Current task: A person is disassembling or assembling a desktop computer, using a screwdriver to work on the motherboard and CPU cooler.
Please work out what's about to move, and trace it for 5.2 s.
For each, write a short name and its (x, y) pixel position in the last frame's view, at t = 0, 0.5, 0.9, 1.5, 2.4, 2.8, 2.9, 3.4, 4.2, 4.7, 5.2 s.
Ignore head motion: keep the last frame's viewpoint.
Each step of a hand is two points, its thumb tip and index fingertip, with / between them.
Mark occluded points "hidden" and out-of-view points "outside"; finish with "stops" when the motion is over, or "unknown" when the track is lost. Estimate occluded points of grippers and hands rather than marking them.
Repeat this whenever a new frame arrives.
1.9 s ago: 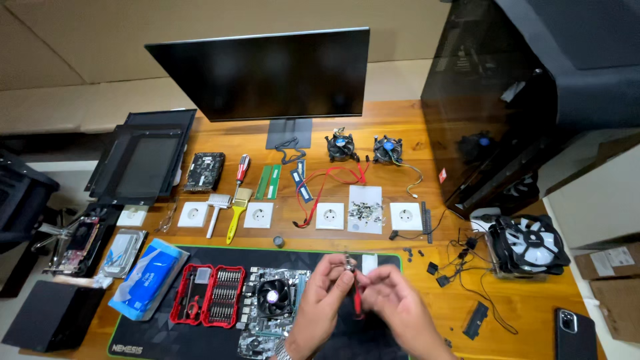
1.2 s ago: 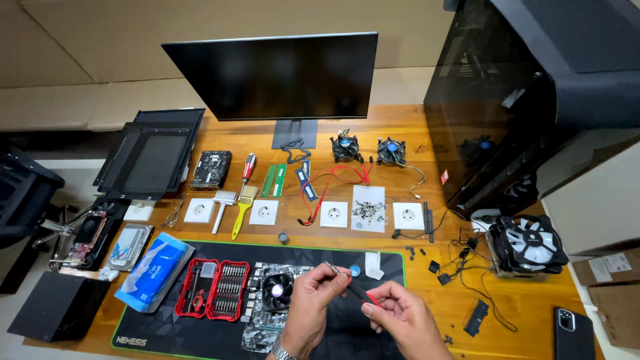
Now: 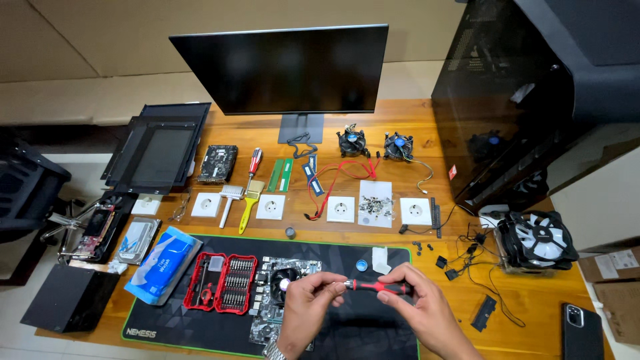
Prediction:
red and black precision screwdriver: (372, 286) (371, 293) (376, 295) (378, 301) (389, 292) (390, 293) (391, 293) (396, 286) (389, 291) (379, 291) (324, 293)
left hand: (344, 285)/(347, 281) (343, 287)/(346, 286) (348, 292)/(351, 291) (357, 301)/(361, 296) (370, 290)/(368, 287) (374, 292)/(366, 293) (375, 292)/(359, 299) (374, 283)/(370, 279) (370, 288)/(365, 289) (353, 288)/(348, 289) (296, 288)/(293, 291)
right hand: (380, 292)/(381, 288) (385, 284)/(403, 308) (394, 286)/(406, 311) (383, 306)/(386, 309) (394, 294)/(397, 304) (394, 294)/(399, 302) (392, 293)/(400, 302) (405, 285)/(405, 299) (400, 284)/(406, 314) (383, 300)/(388, 296) (334, 290)/(340, 310)

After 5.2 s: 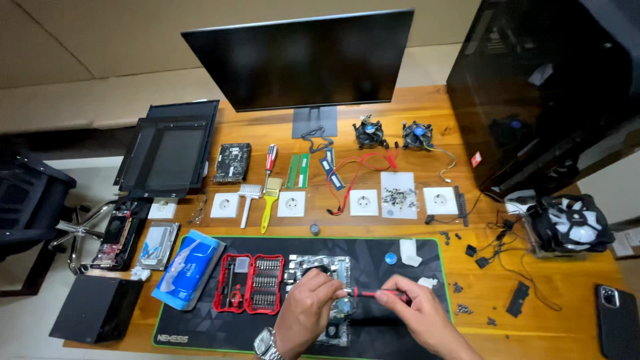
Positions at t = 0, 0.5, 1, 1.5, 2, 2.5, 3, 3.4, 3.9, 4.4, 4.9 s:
red and black precision screwdriver: (372, 293) (315, 298) (302, 298) (307, 293) (305, 287) (305, 286) (331, 291) (357, 311) (341, 301) (340, 298) (333, 295)
left hand: (345, 290)/(341, 293) (287, 291)/(291, 287) (294, 281)/(295, 275) (300, 272)/(302, 272) (302, 272)/(303, 268) (301, 272)/(305, 268) (308, 286)/(316, 276) (318, 308)/(318, 266) stops
right hand: (380, 289)/(388, 308) (328, 294)/(331, 312) (318, 292)/(301, 318) (324, 288)/(303, 303) (302, 300)/(316, 298) (302, 298)/(318, 293) (343, 299)/(343, 290) (348, 314)/(353, 313) (332, 303)/(337, 298) (332, 302)/(336, 299) (328, 301)/(342, 302)

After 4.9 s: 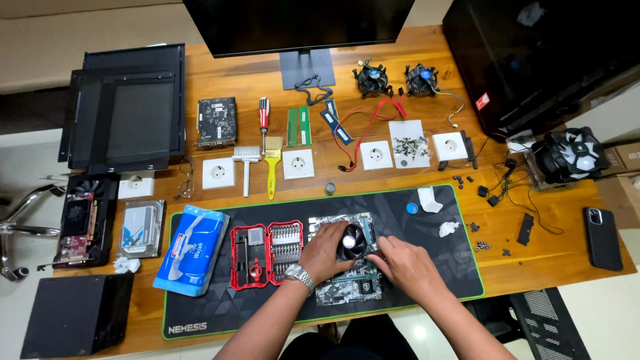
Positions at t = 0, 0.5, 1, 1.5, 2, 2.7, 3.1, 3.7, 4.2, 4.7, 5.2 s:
red and black precision screwdriver: (375, 251) (372, 251) (389, 243) (386, 234) (377, 236) (383, 233) (388, 232) (389, 232) (389, 232) (433, 217) (405, 242)
motherboard with CPU cooler: (346, 259) (346, 259) (346, 259) (348, 258) (348, 255) (350, 254) (357, 251) (356, 245) stops
left hand: (355, 263)/(347, 223) (354, 263)/(347, 223) (339, 243)/(311, 216) (334, 241)/(305, 228) (330, 237)/(301, 238) (352, 244)/(298, 236) (357, 242)/(312, 234) (359, 242)/(315, 220) (363, 242)/(315, 221) (363, 238)/(318, 219) (364, 239)/(319, 218)
right hand: (371, 257)/(388, 256) (373, 257)/(383, 258) (387, 240)/(397, 236) (363, 236)/(394, 243) (359, 236)/(369, 246) (360, 241)/(377, 241) (365, 241)/(387, 227) (365, 242)/(385, 223) (373, 242)/(379, 227) (424, 208)/(417, 213) (403, 247)/(400, 232)

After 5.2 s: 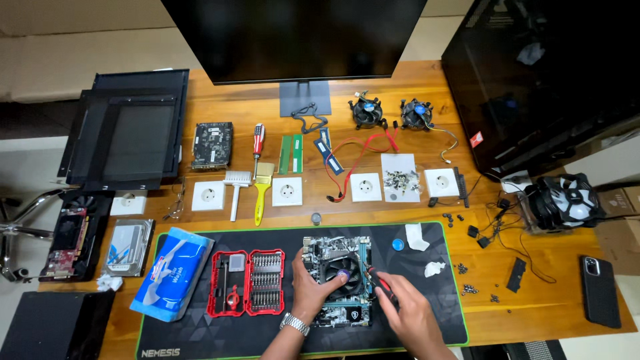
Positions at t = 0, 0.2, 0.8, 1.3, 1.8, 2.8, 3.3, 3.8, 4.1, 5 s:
red and black precision screwdriver: (383, 285) (378, 284) (377, 283) (376, 285) (375, 286) (379, 290) (381, 293) (386, 302) (394, 304) (416, 283)
left hand: (344, 277)/(303, 250) (344, 278)/(302, 250) (344, 277)/(302, 250) (344, 278)/(301, 251) (344, 279)/(300, 253) (345, 285)/(299, 257) (348, 289)/(300, 260) (351, 296)/(301, 263) (350, 297)/(300, 264) (348, 290)/(300, 259)
right hand: (378, 292)/(377, 276) (373, 292)/(369, 271) (372, 290)/(371, 272) (372, 291)/(370, 276) (373, 292)/(373, 282) (375, 293)/(382, 290) (378, 301)/(391, 300) (383, 304)/(400, 308) (400, 311)/(402, 333) (356, 297)/(369, 263)

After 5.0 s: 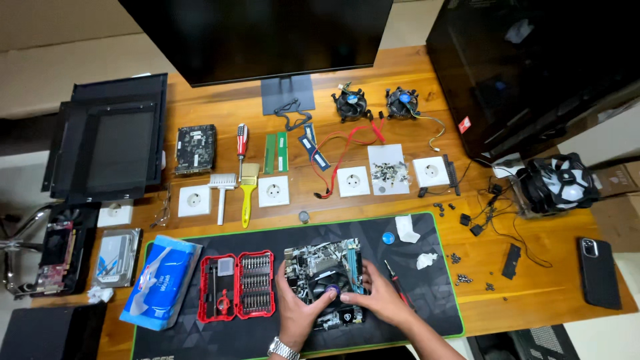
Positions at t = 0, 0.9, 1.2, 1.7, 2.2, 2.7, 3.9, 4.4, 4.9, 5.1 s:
motherboard with CPU cooler: (325, 284) (340, 293) (334, 292) (336, 296) (340, 299) (342, 298) (345, 308) (343, 310) (338, 313) (337, 322)
left hand: (333, 290)/(284, 260) (314, 286)/(322, 273) (311, 287)/(333, 276) (313, 290)/(336, 286) (323, 293)/(313, 268) (284, 273)/(297, 274) (324, 301)/(323, 276) (325, 301)/(323, 273) (319, 309)/(321, 278) (319, 332)/(313, 263)
right hand: (343, 296)/(357, 259) (359, 286)/(348, 270) (346, 295)/(340, 272) (347, 297)/(339, 264) (351, 298)/(341, 272) (349, 287)/(382, 263) (373, 299)/(364, 284) (367, 301)/(356, 281) (365, 310)/(358, 280) (365, 333)/(367, 276)

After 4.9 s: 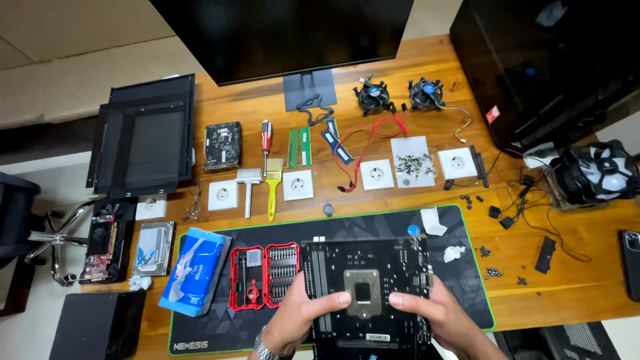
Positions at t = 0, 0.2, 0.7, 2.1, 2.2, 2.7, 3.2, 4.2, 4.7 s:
motherboard with CPU cooler: (367, 300) (367, 308) (365, 325) (366, 321) (369, 320) (369, 331) (372, 333) (380, 324) (373, 327)
left hand: (349, 295)/(349, 266) (351, 315)/(342, 250) (313, 321)/(337, 292) (297, 335)/(322, 315) (289, 347)/(321, 313) (316, 341)/(333, 322) (312, 343)/(316, 335) (313, 330)/(329, 319) (325, 319)/(350, 299)
right hand: (394, 297)/(385, 269) (395, 319)/(394, 265) outside/(412, 320) (441, 334)/(418, 329) (447, 329)/(423, 326) (437, 350)/(389, 307) (427, 356)/(388, 306) (431, 351)/(389, 302) (416, 294)/(380, 295)

